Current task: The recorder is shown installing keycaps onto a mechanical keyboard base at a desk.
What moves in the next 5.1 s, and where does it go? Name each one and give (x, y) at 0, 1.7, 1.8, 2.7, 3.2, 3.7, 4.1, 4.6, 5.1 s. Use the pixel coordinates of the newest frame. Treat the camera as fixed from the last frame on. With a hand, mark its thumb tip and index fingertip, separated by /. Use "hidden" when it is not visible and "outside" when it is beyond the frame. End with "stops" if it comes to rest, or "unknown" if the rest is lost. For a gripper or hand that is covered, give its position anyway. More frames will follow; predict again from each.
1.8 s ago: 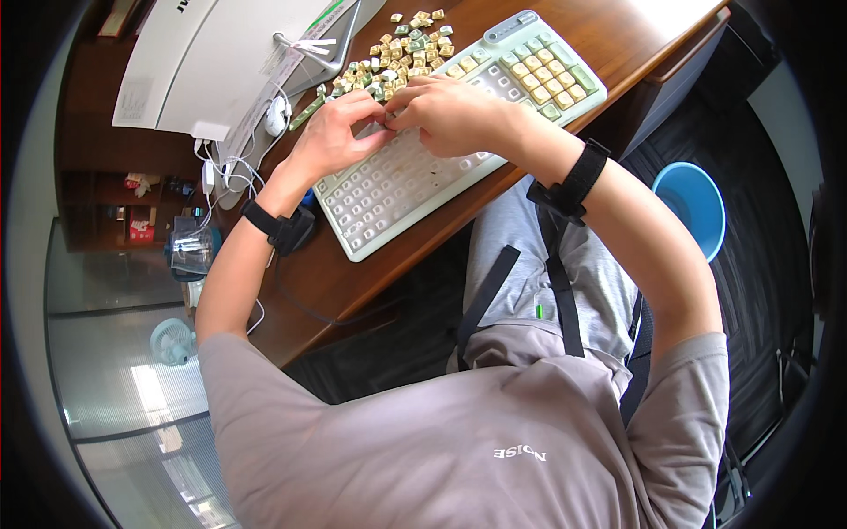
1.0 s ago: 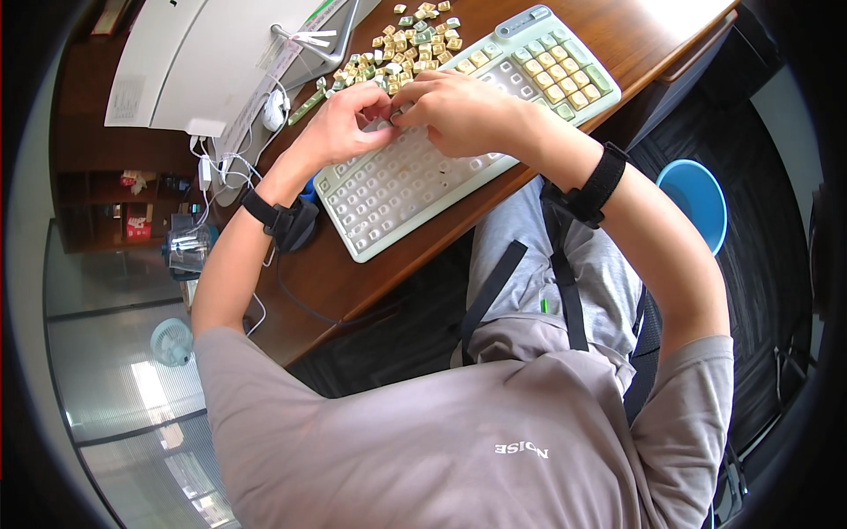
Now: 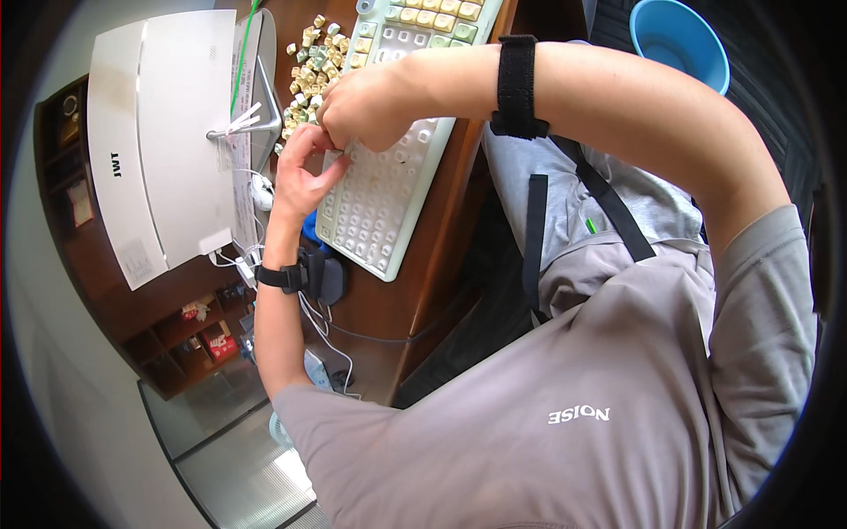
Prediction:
left hand: (345, 159)/(334, 144) (330, 134)/(326, 134) (329, 132)/(324, 133) (323, 135)/(318, 135) (318, 142)/(310, 145) (326, 165)/(322, 155) (331, 172)/(319, 161) (306, 171)/(300, 158) (324, 237)/(320, 231)
right hand: (369, 133)/(355, 142) (336, 134)/(335, 134) (333, 135)/(333, 134) (324, 133)/(325, 130) (311, 136)/(313, 129) (345, 135)/(340, 137) (362, 119)/(346, 132) (365, 112)/(347, 130) (361, 109)/(345, 129)

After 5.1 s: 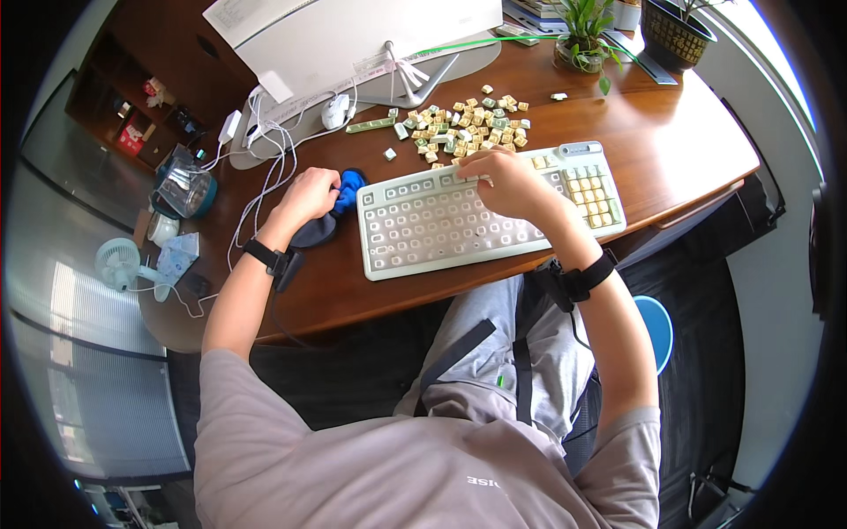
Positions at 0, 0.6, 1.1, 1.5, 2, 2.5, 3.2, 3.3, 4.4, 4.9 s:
blue and gray cloth: (332, 209) (332, 209) (332, 209) (332, 209) (335, 211) (328, 185) (347, 192) (342, 201) stops
left hand: (335, 193)/(336, 186) (343, 188)/(345, 178) (348, 180)/(348, 180) (351, 179)/(349, 185) (348, 188)/(347, 185) (334, 153)/(337, 156) (336, 153)/(335, 171) (335, 153)/(331, 173) (382, 192)/(385, 185) (381, 193)/(387, 187)
right hand: (487, 180)/(463, 174) (490, 181)/(467, 175) (494, 169)/(476, 161) (471, 162)/(455, 162) (469, 165)/(452, 164) (385, 151)/(384, 146) (399, 142)/(399, 138) (420, 150)/(414, 145) (491, 177)/(466, 179) (481, 185)/(469, 179)

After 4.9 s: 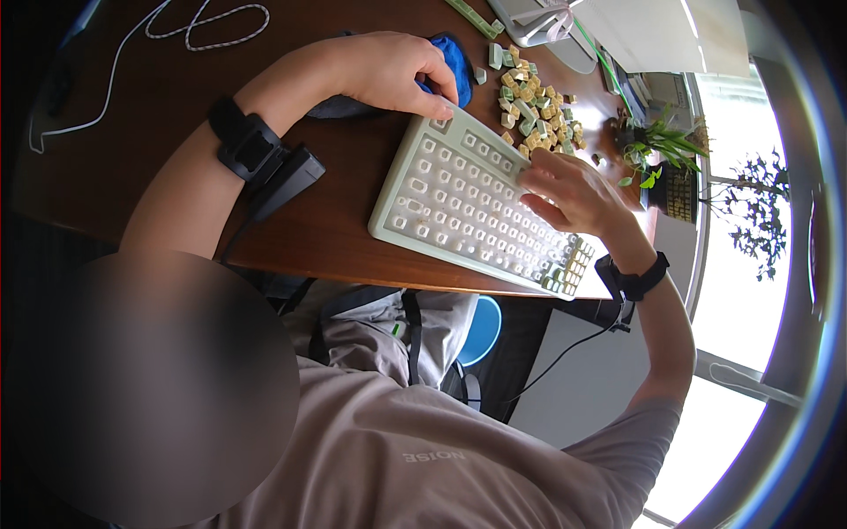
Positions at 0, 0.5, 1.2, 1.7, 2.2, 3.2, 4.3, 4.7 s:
green keycap: (523, 177) (523, 177) (523, 177) hidden hidden hidden (550, 173) hidden
left hand: (443, 115)/(442, 104) (459, 129)/(453, 110) (483, 171)/(478, 153) (492, 169)/(498, 153) (496, 176)/(507, 149) (496, 182)/(509, 159) (484, 178)/(471, 145) (483, 179)/(474, 143)
right hand: (528, 196)/(531, 189) (523, 190)/(525, 184) (538, 190)/(538, 168) (528, 177)/(535, 173) (527, 176)/(538, 174) (529, 182)/(527, 183) (540, 178)/(549, 174) (552, 156)/(554, 152)

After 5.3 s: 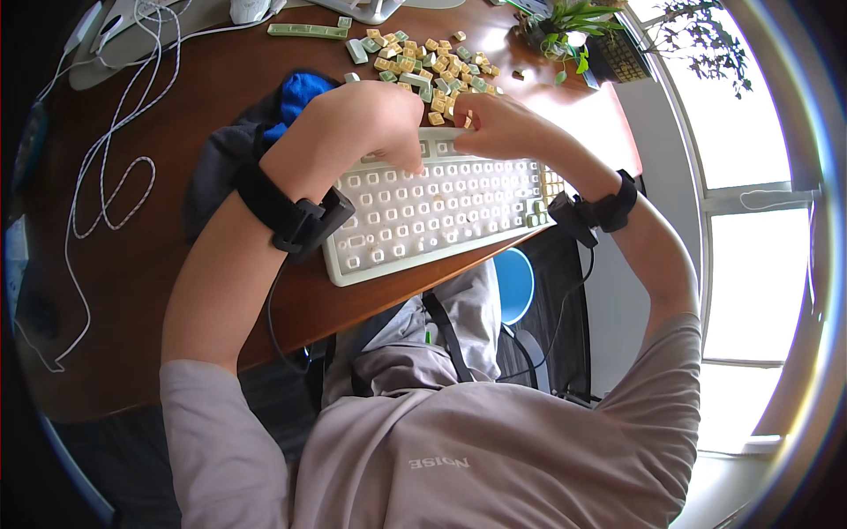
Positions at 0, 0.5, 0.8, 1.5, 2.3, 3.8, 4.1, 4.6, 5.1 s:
right hand: (462, 144)/(464, 126) (463, 145)/(467, 127) (459, 144)/(466, 127) (456, 144)/(463, 132) (472, 138)/(465, 127) (472, 147)/(471, 130) (469, 148)/(484, 142) stops

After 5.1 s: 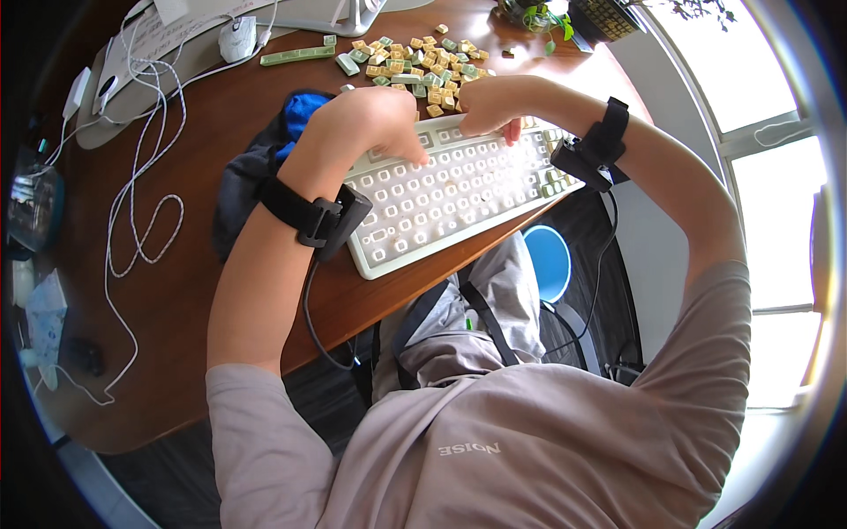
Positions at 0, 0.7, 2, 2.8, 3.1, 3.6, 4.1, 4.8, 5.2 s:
left hand: (416, 166)/(392, 129) (415, 166)/(391, 130) (413, 170)/(385, 139) (411, 169)/(381, 141) (396, 165)/(374, 142) (394, 165)/(370, 140) (397, 165)/(376, 142) (485, 136)/(499, 112) (462, 127)/(468, 114)
right hand: (474, 130)/(490, 126) (468, 129)/(474, 133) (492, 132)/(484, 120) (500, 124)/(491, 116) (543, 131)/(536, 114) (494, 145)/(485, 118) (496, 141)/(495, 124) (472, 128)/(460, 98) (469, 128)/(456, 107)

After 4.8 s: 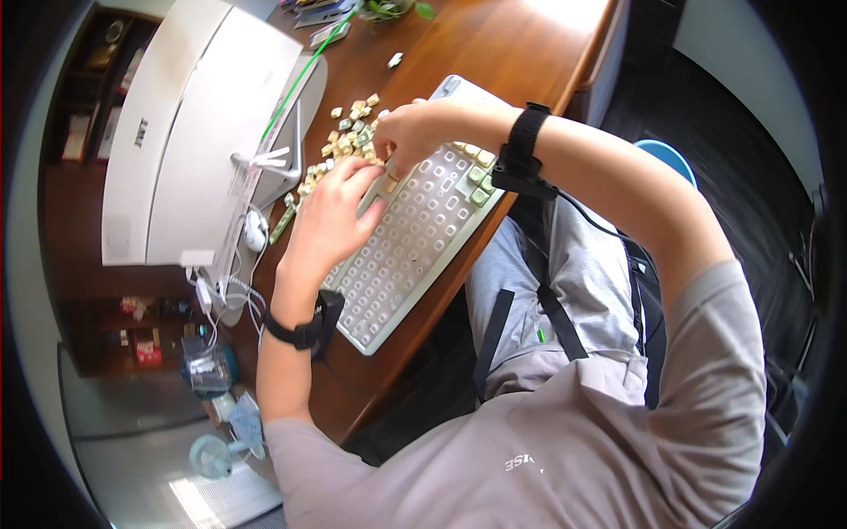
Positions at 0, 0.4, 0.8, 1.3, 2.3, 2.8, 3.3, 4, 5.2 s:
left hand: (384, 203)/(380, 171) (383, 197)/(380, 181) (386, 189)/(378, 181) stops
right hand: (400, 181)/(385, 157) (400, 182)/(388, 166) (393, 185)/(387, 168) (393, 178)/(383, 162) (391, 176)/(379, 160) (396, 177)/(385, 165) (397, 170)/(367, 172) (392, 168)/(380, 167) (394, 175)/(384, 163)

